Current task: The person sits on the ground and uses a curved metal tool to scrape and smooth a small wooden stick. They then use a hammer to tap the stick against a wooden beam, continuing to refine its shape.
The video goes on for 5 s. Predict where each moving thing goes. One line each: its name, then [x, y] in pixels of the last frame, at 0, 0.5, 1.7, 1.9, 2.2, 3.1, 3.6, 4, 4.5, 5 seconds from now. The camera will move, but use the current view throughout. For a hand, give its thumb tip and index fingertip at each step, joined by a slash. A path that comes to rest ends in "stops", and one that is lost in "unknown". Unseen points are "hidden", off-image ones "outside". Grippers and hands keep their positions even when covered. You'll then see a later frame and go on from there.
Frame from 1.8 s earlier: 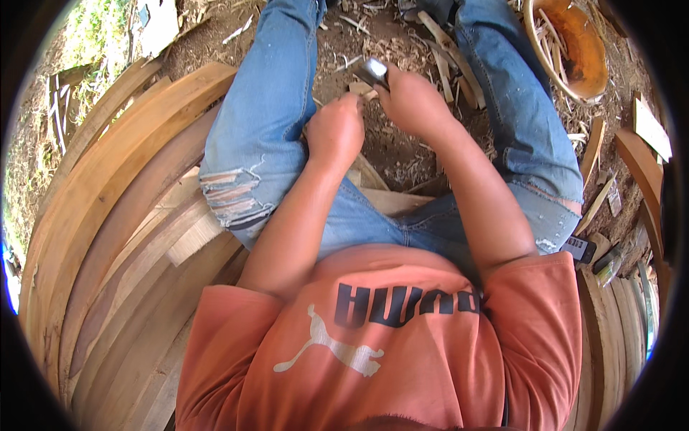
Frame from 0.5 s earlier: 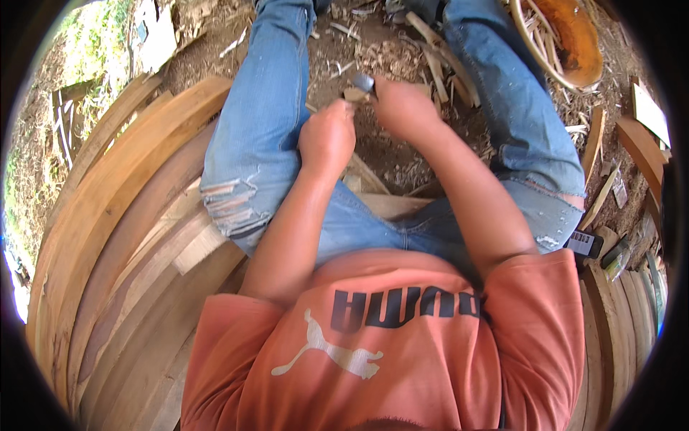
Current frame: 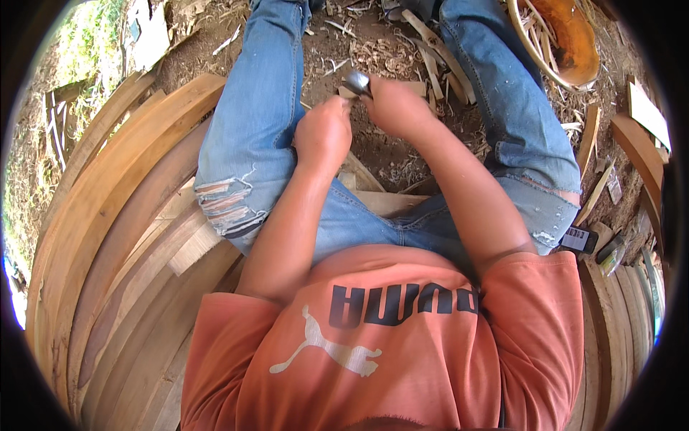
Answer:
small hatchet with wooden handle: [361, 85] [355, 77] [364, 88] [371, 81] [388, 71] [521, 252] [497, 257] stops
thin wooden stick: [349, 101] [348, 101] [349, 103] [351, 103] [341, 106] [266, 290] [349, 330] [414, 145] [495, 137] hidden
left hand: [344, 113]/[344, 108] [345, 111]/[344, 106] [347, 111]/[346, 105] [346, 111]/[343, 105] [325, 120]/[323, 110] [232, 312]/[213, 290] [294, 321]/[273, 313] [317, 191]/[302, 148] [377, 187]/[373, 167] [374, 181]/[368, 159]
right hand: [364, 95]/[370, 86] [359, 94]/[366, 83] [373, 95]/[377, 87] [379, 90]/[383, 88] [383, 80]/[394, 76] [466, 239]/[475, 205] [462, 293]/[506, 276] [451, 201]/[453, 180] [498, 167]/[482, 163] unknown

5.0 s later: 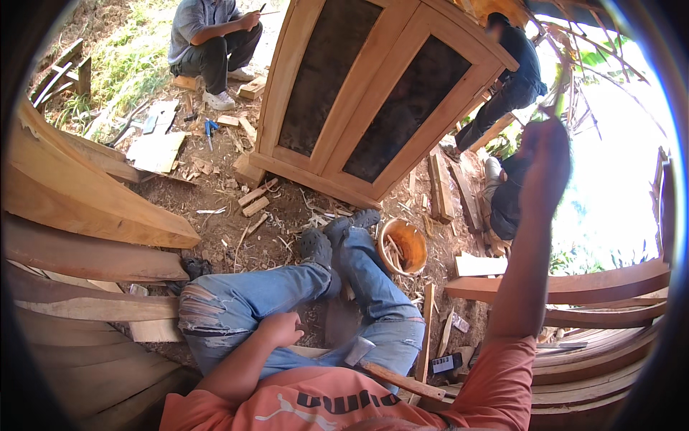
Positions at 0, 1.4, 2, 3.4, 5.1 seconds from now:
small hatchet with wooden handle: [392, 376] [392, 376] [392, 376] [391, 344] [364, 326]
thin wooden stick: [558, 110] [320, 308] [306, 309] [310, 266] [346, 272]
left hand: [302, 334]/[296, 323] [319, 311]/[321, 310] [303, 310]/[304, 304] [306, 289]/[316, 283] [326, 309]/[330, 306]
right hand: [546, 130]/[529, 138] [326, 343]/[335, 339] [324, 343]/[321, 342] [385, 343]/[387, 354] [350, 339]/[362, 321]

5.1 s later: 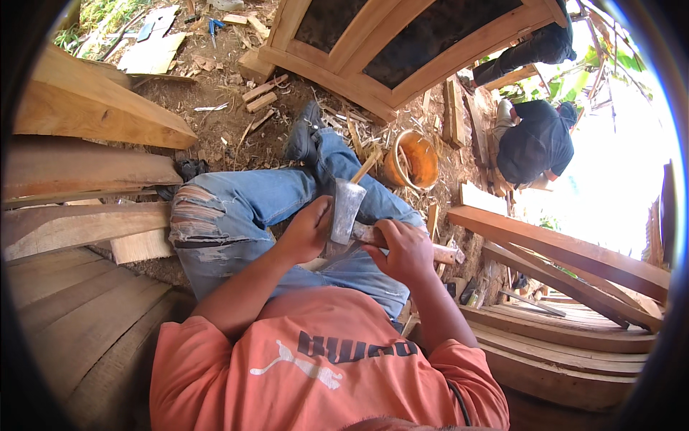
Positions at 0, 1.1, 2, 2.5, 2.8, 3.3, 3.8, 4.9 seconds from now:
small hatchet with wooden handle: [377, 234] [432, 280] [434, 267] [439, 267] [437, 268] [441, 269] [436, 270] [408, 331]
thin wooden stick: [363, 170] [423, 250] [419, 244] [416, 245] [417, 246] [406, 243] [403, 241] [402, 216]
left hand: [338, 211]/[341, 209] [398, 251]/[388, 251] [400, 246]/[395, 245] [394, 245]/[389, 244] [399, 244]/[395, 244] [400, 242]/[389, 241] [403, 245]/[389, 243] [385, 215]/[376, 222]
right hand: [364, 248]/[379, 228] [413, 282]/[420, 286] [412, 265]/[409, 272] [415, 264]/[411, 272] [414, 266]/[410, 274] [420, 268]/[415, 279] [417, 268]/[411, 276] [386, 328]/[386, 334]

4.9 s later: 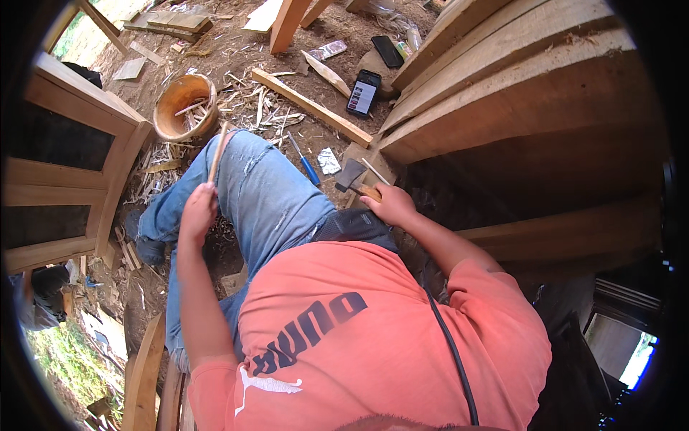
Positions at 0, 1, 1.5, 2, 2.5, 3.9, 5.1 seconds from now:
small hatchet with wooden handle: [365, 190] [366, 186] [367, 187] [367, 187] [367, 187] [395, 226] [385, 221]
thin wooden stick: [216, 157] [85, 240] [153, 95] [168, 60] [267, 104] [363, 189] [368, 195]
left hand: [209, 184]/[216, 195] [93, 280]/[105, 288] [133, 120]/[131, 136] [145, 73]/[139, 83] [239, 106]/[241, 103] [364, 191]/[356, 185] [368, 189]/[358, 183]
right hand: [362, 198]/[375, 194] [357, 177]/[365, 188] [367, 181]/[377, 195] [382, 191]/[390, 204] [367, 169]/[373, 180] [389, 258]/[396, 250] [377, 251]/[383, 249]

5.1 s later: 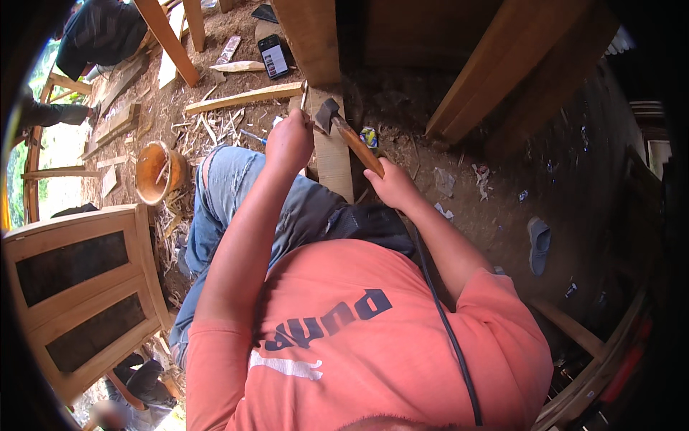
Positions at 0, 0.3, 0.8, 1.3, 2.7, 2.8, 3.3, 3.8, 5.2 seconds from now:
small hatchet with wooden handle: [351, 139] [347, 132] [340, 117] [338, 133] [335, 123] [338, 136] [337, 124] [353, 133] [335, 133]
thin wooden stick: [318, 127] [317, 127] [312, 125] [311, 126] [313, 124] [312, 124] [312, 123] [313, 127] [119, 170]
left hand: [311, 121]/[301, 124] [311, 121]/[300, 124] [305, 120]/[293, 123] [303, 120]/[291, 124] [304, 118]/[293, 120] [305, 119]/[294, 122] [306, 119]/[295, 121] [304, 122]/[295, 124] [97, 171]/[100, 168]
right hand: [366, 172]/[375, 168] [363, 169]/[370, 165] [358, 158]/[366, 152] [358, 168]/[369, 164] [356, 165]/[364, 158] [357, 168]/[366, 162] [358, 168]/[368, 163] [370, 163]/[378, 164] [335, 152]/[345, 159]

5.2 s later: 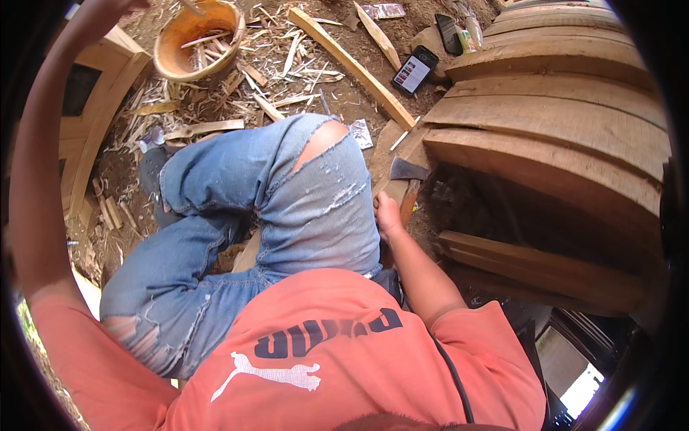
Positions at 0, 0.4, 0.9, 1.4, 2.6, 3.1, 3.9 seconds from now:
thin wooden stick: [187, 5] outside [104, 69] [40, 168] hidden hidden hidden
left hand: outside outside [75, 50]/[81, 45] unknown
right hand: [377, 191]/[382, 207] [379, 197]/[370, 210] [407, 198]/[395, 217] [400, 257]/[386, 265] [408, 192]/[400, 193] [274, 202]/[271, 190] [243, 244]/[242, 218]

